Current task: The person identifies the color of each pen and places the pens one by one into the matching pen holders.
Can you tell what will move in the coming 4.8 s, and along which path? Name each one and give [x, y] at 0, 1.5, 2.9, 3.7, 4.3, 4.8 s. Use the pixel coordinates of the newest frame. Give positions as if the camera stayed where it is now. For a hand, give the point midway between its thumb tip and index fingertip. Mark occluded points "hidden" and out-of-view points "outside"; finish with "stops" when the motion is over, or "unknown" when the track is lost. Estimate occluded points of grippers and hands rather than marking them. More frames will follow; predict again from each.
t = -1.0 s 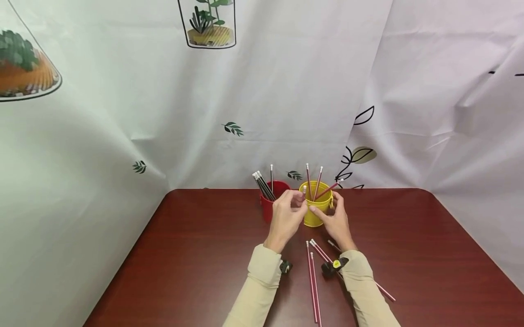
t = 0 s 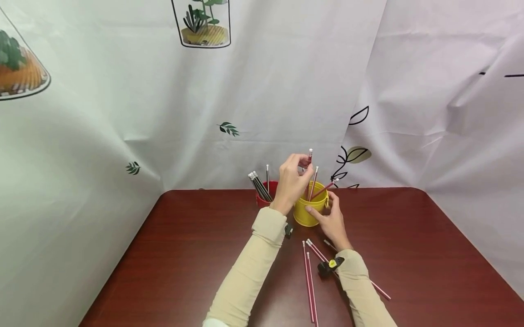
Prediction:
red striped pencil with white eraser: [309, 177] [297, 190] hidden hidden hidden hidden
red striped pencil with white eraser: [308, 282] [308, 282] [306, 286] [295, 274] [297, 249] [298, 223]
left hand: [309, 163] [297, 208] [302, 258] [299, 250] [298, 228] [298, 206]

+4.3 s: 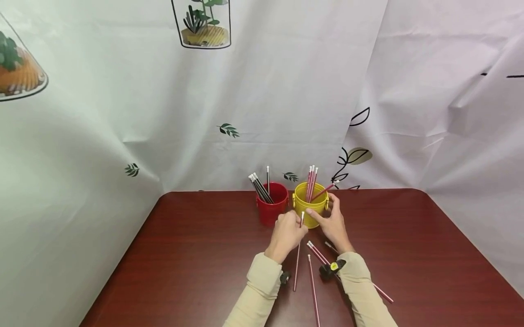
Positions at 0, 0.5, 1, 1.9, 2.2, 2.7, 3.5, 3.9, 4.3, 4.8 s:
red striped pencil with white eraser: [299, 252] [300, 225] [298, 221] [300, 205] [300, 198] [296, 183] [301, 178] [302, 189] [301, 194] [302, 193]
left hand: [299, 230] [299, 208] [299, 207] [299, 187] [300, 181] [295, 162] [299, 159] [300, 177] [300, 188] [298, 192]

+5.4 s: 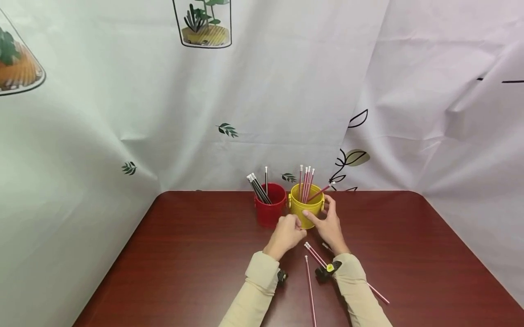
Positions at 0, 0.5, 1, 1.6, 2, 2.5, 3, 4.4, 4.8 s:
red striped pencil with white eraser: [311, 294] [311, 294] [298, 295] [295, 280] [296, 265] [295, 237] [294, 224] [298, 207] [303, 182]
left hand: [299, 232] [303, 269] [302, 266] [299, 256] [298, 242] [292, 216] [294, 210] [299, 189] [304, 167]

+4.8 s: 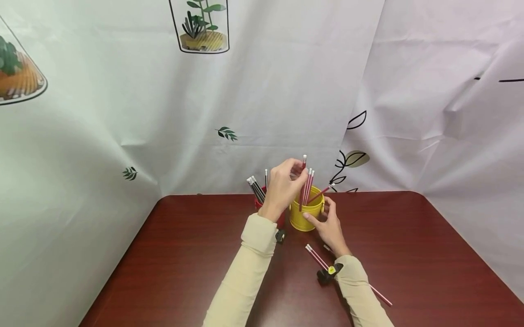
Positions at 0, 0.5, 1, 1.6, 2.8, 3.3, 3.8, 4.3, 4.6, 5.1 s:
red striped pencil with white eraser: [302, 184] [304, 179] [306, 186] [301, 196] [296, 189] stops
red striped pencil with white eraser: [319, 263] [319, 263] [319, 263] [319, 263] [319, 263] [320, 262] [324, 275] [313, 270] [297, 273] [292, 271]
left hand: [303, 169] [304, 162] [306, 174] [300, 193] [304, 244] [305, 251] [296, 247] [292, 247] stops

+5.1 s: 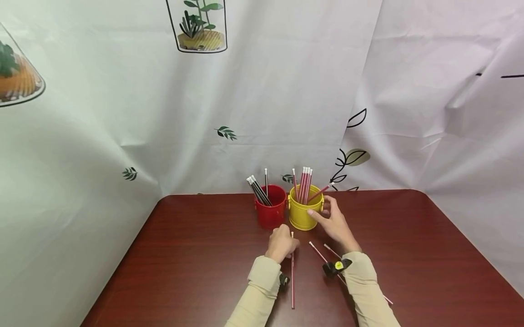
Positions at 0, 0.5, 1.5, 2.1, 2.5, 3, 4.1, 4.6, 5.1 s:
red striped pencil with white eraser: [292, 270] [290, 257] [292, 226] [291, 213] [293, 191] [298, 175] [296, 192] stops
left hand: [291, 246] [287, 234] [292, 210] [291, 198] [293, 175] [298, 157] [295, 184] [293, 190] [289, 192]

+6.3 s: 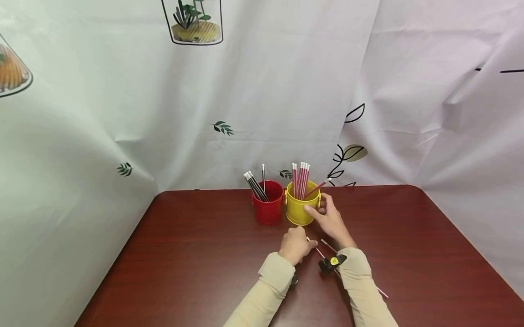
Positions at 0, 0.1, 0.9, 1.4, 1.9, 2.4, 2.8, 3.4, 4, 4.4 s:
red striped pencil with white eraser: [324, 258] [324, 258] [319, 262] [303, 265] [287, 268] [289, 267] [289, 254] [291, 223] [290, 220] [291, 218]
left hand: [310, 249] [309, 249] [297, 245] [288, 241] [288, 240] [291, 240] [290, 229] [289, 204] stops

